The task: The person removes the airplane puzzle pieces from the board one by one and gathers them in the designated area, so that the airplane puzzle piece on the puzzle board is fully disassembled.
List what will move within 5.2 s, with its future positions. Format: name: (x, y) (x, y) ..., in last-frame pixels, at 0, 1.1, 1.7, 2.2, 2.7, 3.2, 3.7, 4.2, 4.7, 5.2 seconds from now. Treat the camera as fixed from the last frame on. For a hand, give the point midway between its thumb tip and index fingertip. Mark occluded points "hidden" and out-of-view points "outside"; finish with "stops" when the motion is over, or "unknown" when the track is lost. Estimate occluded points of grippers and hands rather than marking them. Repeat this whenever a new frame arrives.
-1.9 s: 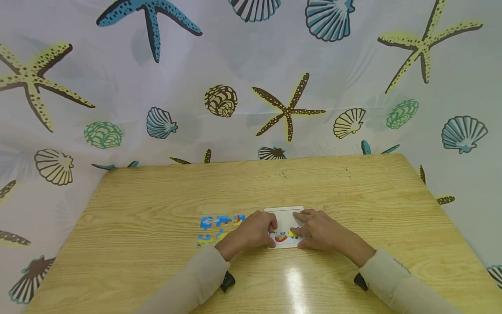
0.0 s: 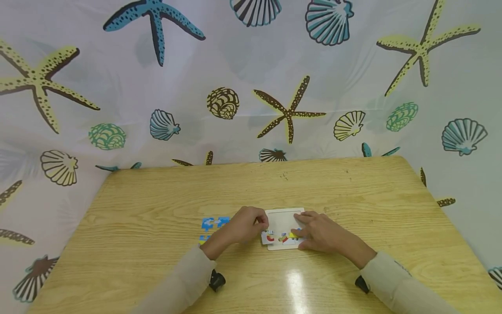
white puzzle piece with red airplane nose: (268, 237) (227, 243) (209, 249) (204, 256) (202, 260) stops
left hand: (253, 219) (216, 224) (201, 230) (196, 236) (197, 240) (198, 235) (213, 229) (240, 222) (256, 223) (267, 228)

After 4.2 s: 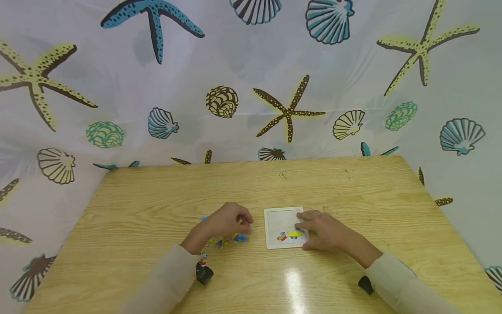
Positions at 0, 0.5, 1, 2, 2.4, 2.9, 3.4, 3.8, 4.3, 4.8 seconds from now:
puzzle piece with red and yellow airplane body: (285, 238) (285, 238) (285, 238) (287, 238) (287, 238) (287, 237) (286, 238) (282, 238) (262, 239) (244, 242)
left hand: (239, 221) (255, 222) (266, 227) (268, 231) (268, 231) (268, 230) (267, 223) (262, 223) (244, 224) (227, 227)

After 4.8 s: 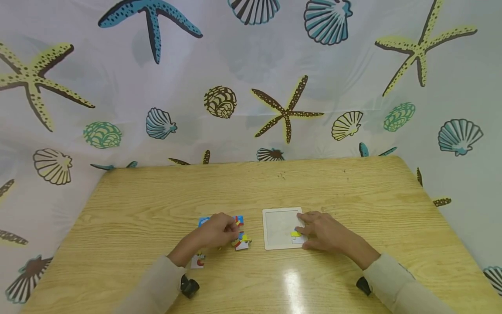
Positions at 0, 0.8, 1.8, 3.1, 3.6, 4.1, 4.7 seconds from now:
puzzle piece with red and yellow airplane body: (242, 243) (223, 256) (212, 264) (207, 263) stops
left hand: (226, 228) (211, 238) (203, 244) (225, 231) (247, 225) (262, 223) (273, 228)

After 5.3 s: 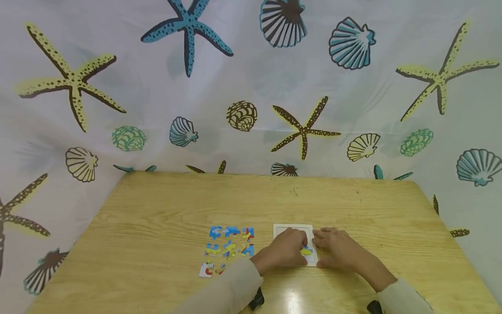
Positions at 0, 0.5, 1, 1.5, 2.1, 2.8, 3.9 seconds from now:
white puzzle piece with yellow airplane wing: (307, 253) (308, 253) (308, 253) (308, 253) (303, 253) (277, 251) (249, 265)
left hand: (287, 244) (288, 244) (288, 242) (290, 235) (285, 235) (262, 233) (237, 244)

